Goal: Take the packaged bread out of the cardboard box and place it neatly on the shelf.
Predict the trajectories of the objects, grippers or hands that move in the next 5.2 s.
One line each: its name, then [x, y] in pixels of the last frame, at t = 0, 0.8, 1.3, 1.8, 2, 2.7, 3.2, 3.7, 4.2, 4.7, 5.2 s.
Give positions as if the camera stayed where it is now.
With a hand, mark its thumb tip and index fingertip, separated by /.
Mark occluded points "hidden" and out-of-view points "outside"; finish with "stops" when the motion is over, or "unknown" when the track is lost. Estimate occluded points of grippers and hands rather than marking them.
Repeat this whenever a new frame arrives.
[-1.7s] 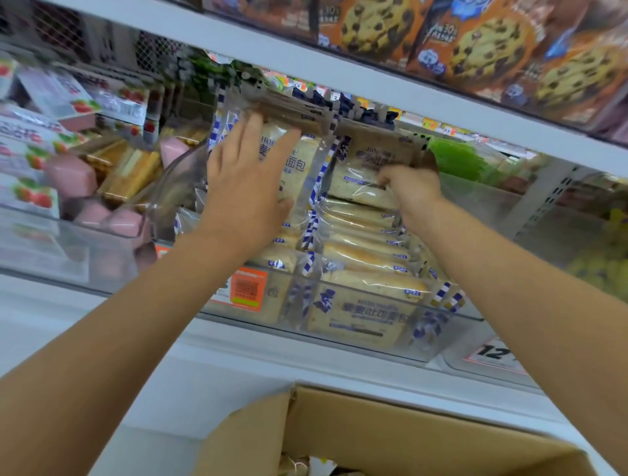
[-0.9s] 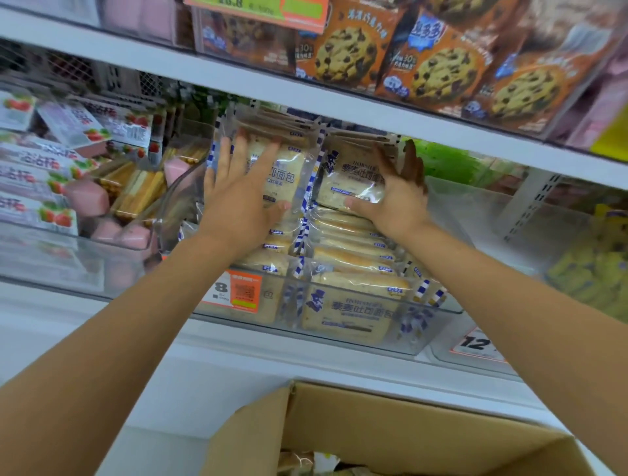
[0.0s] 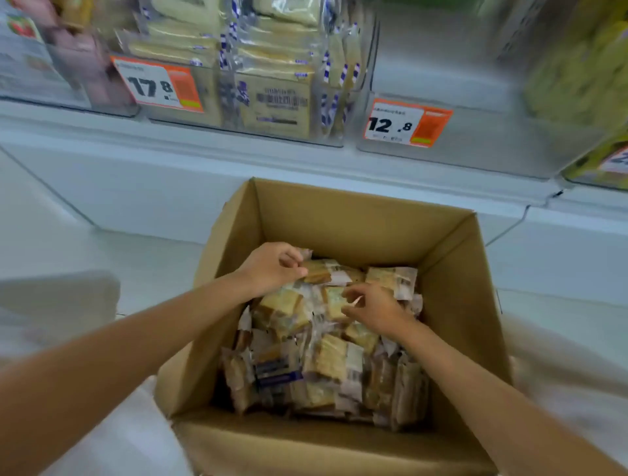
white toast pack with blue print: hidden [324, 276] [366, 259] [343, 283] [317, 279] [300, 254] [330, 233] [308, 197] hidden hidden hidden
white toast pack with blue print: hidden hidden hidden hidden hidden [339, 248] [333, 254] [313, 235] [291, 94] outside outside
left hand: [309, 271]/[304, 262] [315, 289]/[314, 261] [352, 269]/[348, 259] [337, 288]/[334, 278] [314, 290]/[309, 275] [319, 268]/[323, 261] [336, 280]/[323, 237] [300, 244]/[312, 220] [233, 36]/[239, 77] [237, 4]/outside [246, 13]/outside
right hand: [338, 307]/[340, 296] [374, 247]/[374, 252] [376, 271]/[399, 242] [402, 283]/[410, 272] [403, 331]/[403, 326] [343, 244]/[362, 248] [345, 231]/[344, 237] [324, 231]/[327, 224] [289, 81]/[308, 87] outside [273, 7]/outside

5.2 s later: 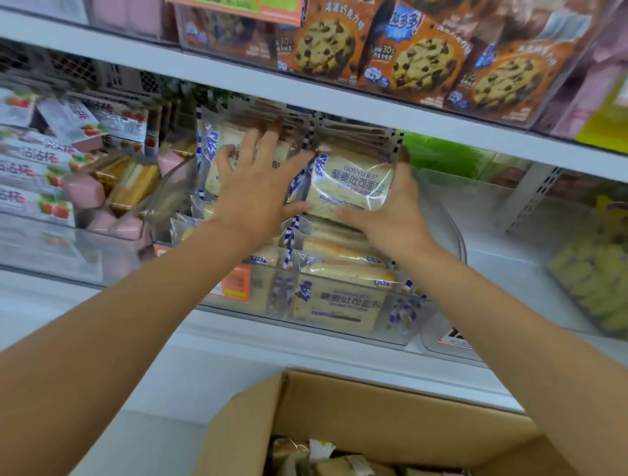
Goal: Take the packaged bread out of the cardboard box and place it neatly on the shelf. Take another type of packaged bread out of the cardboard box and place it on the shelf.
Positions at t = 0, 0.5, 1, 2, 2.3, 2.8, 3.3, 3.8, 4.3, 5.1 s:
white toast pack with blue print: hidden hidden hidden [369, 439] [282, 219] [254, 164] [259, 170] [246, 173] stops
left hand: [308, 201]/[305, 151] [306, 203]/[300, 175] outside [362, 442]/[314, 374] [274, 234]/[229, 236] [245, 195]/[240, 135] [278, 199]/[269, 137] outside/[367, 429] outside outside
right hand: [340, 202]/[399, 155] [349, 230]/[393, 156] outside [406, 458]/[398, 402] [321, 232]/[308, 182] [250, 190]/[266, 122] [325, 216]/[329, 161] outside outside outside

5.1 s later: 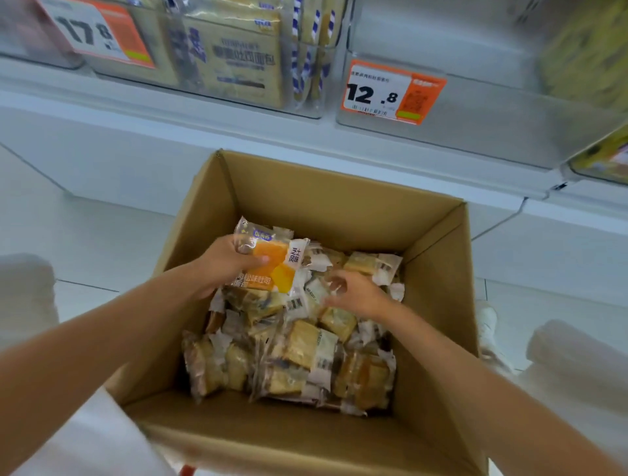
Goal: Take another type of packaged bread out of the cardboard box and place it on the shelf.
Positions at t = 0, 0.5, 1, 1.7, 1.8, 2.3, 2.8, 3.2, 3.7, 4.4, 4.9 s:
orange cheese toast pack: [269, 259] [254, 255] [290, 195] outside hidden hidden hidden hidden hidden hidden hidden
orange cheese toast pack: [316, 294] [309, 302] [324, 226] outside [416, 12] [407, 11] [412, 2] [412, 11] stops
orange cheese toast pack: hidden hidden hidden hidden hidden hidden hidden [388, 266] [371, 264] [325, 259] [259, 233]
left hand: [269, 262]/[267, 253] [255, 258]/[252, 247] [299, 201]/[318, 212] outside outside outside outside [369, 62]/[373, 59] [290, 265]/[286, 258] [315, 249]/[313, 246] [258, 241]/[252, 228]
right hand: [316, 300]/[324, 280] [308, 304]/[304, 299] [324, 215]/[330, 213] outside [415, 25]/[424, 5] [406, 29]/[442, 5] [419, 31]/outside [435, 100]/[432, 77] [366, 290]/[370, 269] [357, 220]/[346, 223] [314, 275]/[307, 252]

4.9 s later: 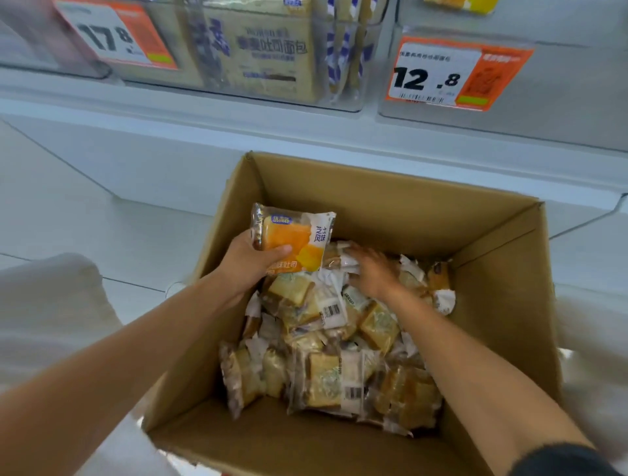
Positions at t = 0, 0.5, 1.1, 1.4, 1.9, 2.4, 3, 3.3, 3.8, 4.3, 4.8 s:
orange cheese toast pack: [292, 241] [311, 233] [468, 15] outside outside outside hidden hidden hidden hidden hidden
orange cheese toast pack: [343, 258] [392, 244] [555, 60] outside outside outside stops
orange cheese toast pack: hidden hidden hidden hidden hidden hidden hidden [391, 304] [352, 265] [345, 274] [295, 281]
left hand: [291, 249]/[285, 233] [312, 220]/[310, 222] outside/[435, 39] outside outside outside [305, 263]/[300, 261] [306, 264]/[301, 258] [340, 272]/[330, 254] [340, 289]/[342, 267] [280, 308]/[288, 269]
right hand: [351, 278]/[344, 253] [430, 198]/[431, 226] [561, 41]/[563, 14] outside [453, 4]/outside [511, 32]/outside [364, 328]/[371, 307] [371, 295]/[377, 283] [371, 273]/[374, 263] [369, 276]/[372, 246] [332, 403]/[326, 355]

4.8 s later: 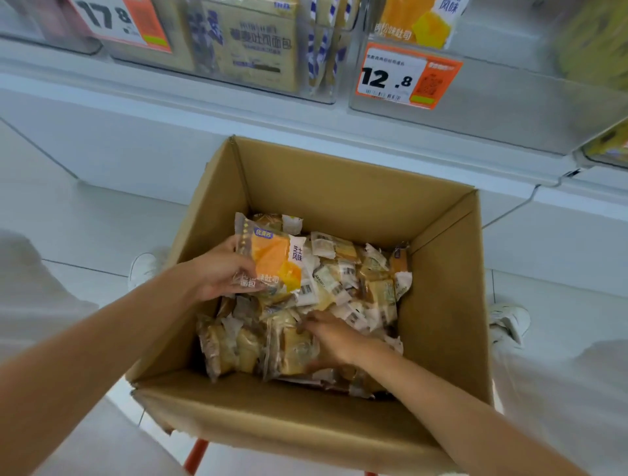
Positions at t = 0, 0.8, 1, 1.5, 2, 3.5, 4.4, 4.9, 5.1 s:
orange cheese toast pack: [272, 257] [279, 234] [325, 235] outside outside hidden hidden outside outside
orange cheese toast pack: [297, 348] [329, 271] [345, 200] outside [418, 34] [427, 24] stops
orange cheese toast pack: hidden hidden hidden hidden hidden [312, 264] [269, 233] [317, 181] [364, 72]
orange cheese toast pack: hidden hidden hidden hidden hidden hidden [326, 281] [351, 207] [397, 132]
left hand: [258, 281]/[265, 247] [280, 225]/[280, 223] [333, 215]/[332, 210] outside outside [284, 240]/[274, 232] [264, 237]/[262, 229] [346, 186]/[336, 183] [387, 69]/[368, 110]
right hand: [304, 370]/[298, 330] [334, 266]/[337, 256] [348, 188]/[369, 167] outside [424, 49]/[436, 28] [324, 243]/[332, 261] [329, 272]/[336, 284] [352, 210]/[364, 139] [399, 129]/[412, 68]

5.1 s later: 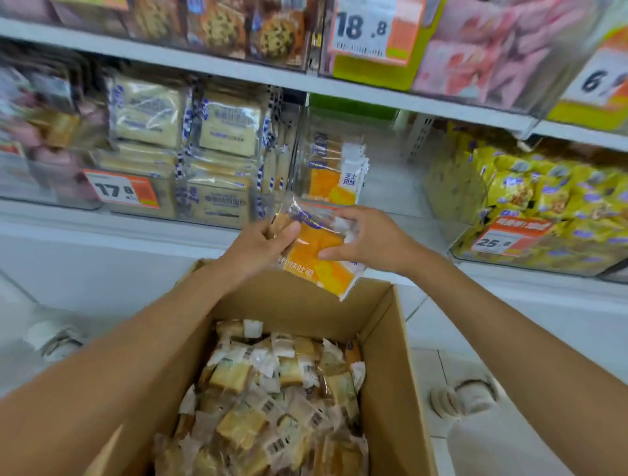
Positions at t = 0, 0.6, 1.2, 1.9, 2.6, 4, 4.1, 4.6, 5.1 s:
orange cheese toast pack: [291, 224] [325, 175] hidden hidden hidden hidden hidden hidden hidden
orange cheese toast pack: [319, 255] [332, 196] [332, 188] [332, 188] hidden hidden hidden hidden hidden
orange cheese toast pack: hidden hidden hidden [232, 363] [240, 340] [338, 152] [340, 133] [334, 181] [335, 184]
orange cheese toast pack: hidden hidden hidden hidden [292, 363] [357, 189] [363, 164] [333, 199] [333, 199]
left hand: [303, 224]/[298, 243] [302, 173]/[297, 151] [301, 191]/[295, 188] [224, 355]/[219, 353] [241, 344]/[238, 335] [348, 179]/[317, 147] [354, 158]/[328, 136] [317, 187]/[318, 178] [305, 250]/[298, 249]
right hand: [316, 256]/[322, 218] [337, 199]/[337, 166] [335, 186]/[337, 178] [262, 388]/[244, 359] [292, 345]/[292, 330] [370, 172]/[385, 153] [376, 149]/[392, 130] [340, 185]/[355, 179] [322, 267]/[317, 259]

